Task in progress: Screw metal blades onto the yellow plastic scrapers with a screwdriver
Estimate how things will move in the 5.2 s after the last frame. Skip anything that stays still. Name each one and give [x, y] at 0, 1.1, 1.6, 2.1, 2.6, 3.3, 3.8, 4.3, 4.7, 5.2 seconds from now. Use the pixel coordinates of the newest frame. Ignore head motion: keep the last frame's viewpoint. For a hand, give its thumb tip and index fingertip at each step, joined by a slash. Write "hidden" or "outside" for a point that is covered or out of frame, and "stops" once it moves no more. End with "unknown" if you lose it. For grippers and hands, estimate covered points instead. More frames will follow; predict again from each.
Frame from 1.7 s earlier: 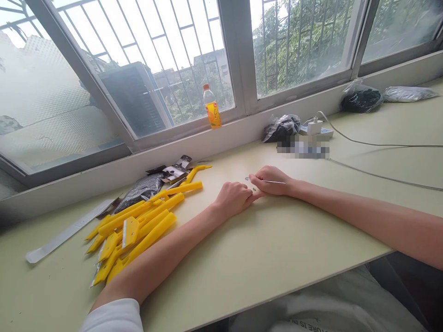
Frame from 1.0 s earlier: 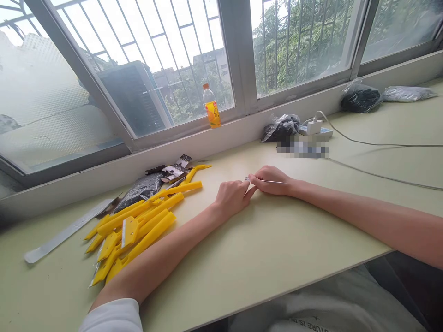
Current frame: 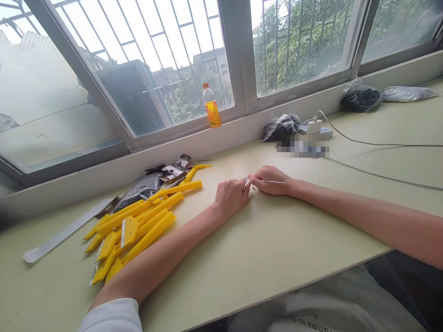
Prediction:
thin metal screwdriver: [267, 181] [259, 178] [258, 175] [258, 172] [252, 174] hidden hidden [240, 177] stops
left hand: [249, 184]/[243, 192] [246, 186]/[242, 188] [241, 184]/[244, 187] [244, 183]/[247, 188] [244, 185]/[250, 189] [239, 174]/[237, 174] [237, 174]/[237, 172] [239, 176]/[240, 175] [238, 176]/[239, 175] [240, 176]/[236, 175]
right hand: [246, 179]/[265, 190] [251, 176]/[244, 173] [250, 176]/[243, 173] [251, 168]/[241, 160] [248, 169]/[248, 168] [246, 175]/[247, 182] [246, 175]/[243, 182] [246, 179]/[242, 185] [247, 180]/[241, 185] [246, 179]/[240, 182]

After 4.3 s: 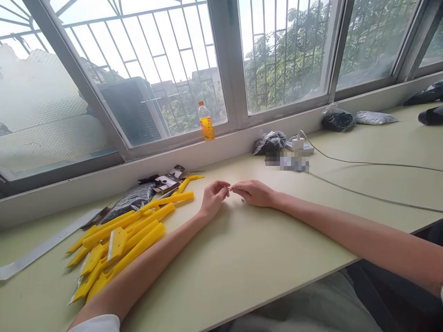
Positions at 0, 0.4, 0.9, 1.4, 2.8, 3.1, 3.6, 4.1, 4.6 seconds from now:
right hand: [235, 191]/[232, 197] [237, 192]/[231, 197] [236, 191]/[230, 194] [236, 192]/[231, 196] [240, 196]/[235, 201] [236, 193]/[244, 196] [238, 192]/[240, 198] [242, 189]/[238, 195] [239, 190]/[238, 195]

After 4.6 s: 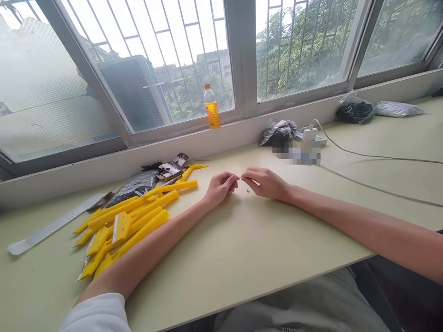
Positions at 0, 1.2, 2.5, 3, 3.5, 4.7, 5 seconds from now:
left hand: [239, 175]/[239, 181] [239, 179]/[238, 185] [236, 173]/[235, 179] [235, 172]/[235, 175] [233, 173]/[233, 173] [232, 174]/[234, 181] [234, 176]/[236, 183]
right hand: [245, 179]/[243, 185] [244, 181]/[246, 188] [243, 177]/[245, 183] [243, 177]/[241, 180] [244, 176]/[237, 175] [243, 183]/[238, 185] [244, 184]/[236, 186]

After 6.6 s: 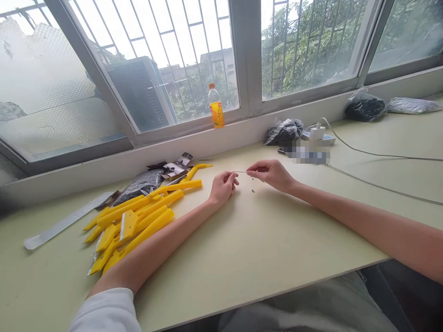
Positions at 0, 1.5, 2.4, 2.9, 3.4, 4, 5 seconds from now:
thin metal screwdriver: [242, 172] [251, 180] [250, 171] [252, 168] [248, 167] [250, 168] [251, 173]
left hand: [236, 174]/[239, 177] [245, 183]/[249, 189] [246, 182]/[247, 189] [244, 176]/[246, 183] [237, 169]/[240, 176] [240, 172]/[243, 180] [248, 188]/[250, 187]
right hand: [248, 173]/[248, 174] [255, 180]/[257, 182] [253, 163]/[254, 169] [258, 159]/[259, 162] [258, 163]/[253, 162] [256, 158]/[256, 163] [248, 168]/[254, 174]

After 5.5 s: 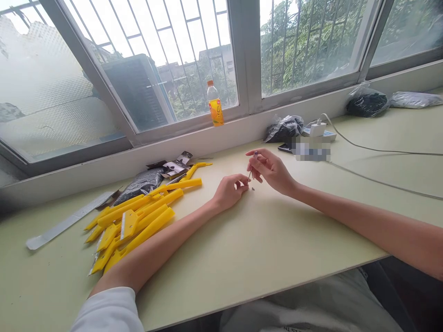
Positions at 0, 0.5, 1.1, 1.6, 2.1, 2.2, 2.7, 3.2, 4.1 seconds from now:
thin metal screwdriver: [251, 169] [251, 171] [250, 172] [251, 170] [251, 170] [250, 170] [248, 172] [247, 173] [246, 176]
right hand: [251, 161]/[247, 158] [251, 161]/[251, 165] [249, 163]/[250, 166] [248, 163]/[250, 164] [250, 162]/[244, 154] [252, 160]/[243, 154] [250, 161]/[246, 162] [249, 165]/[248, 165] [245, 173]/[243, 169]

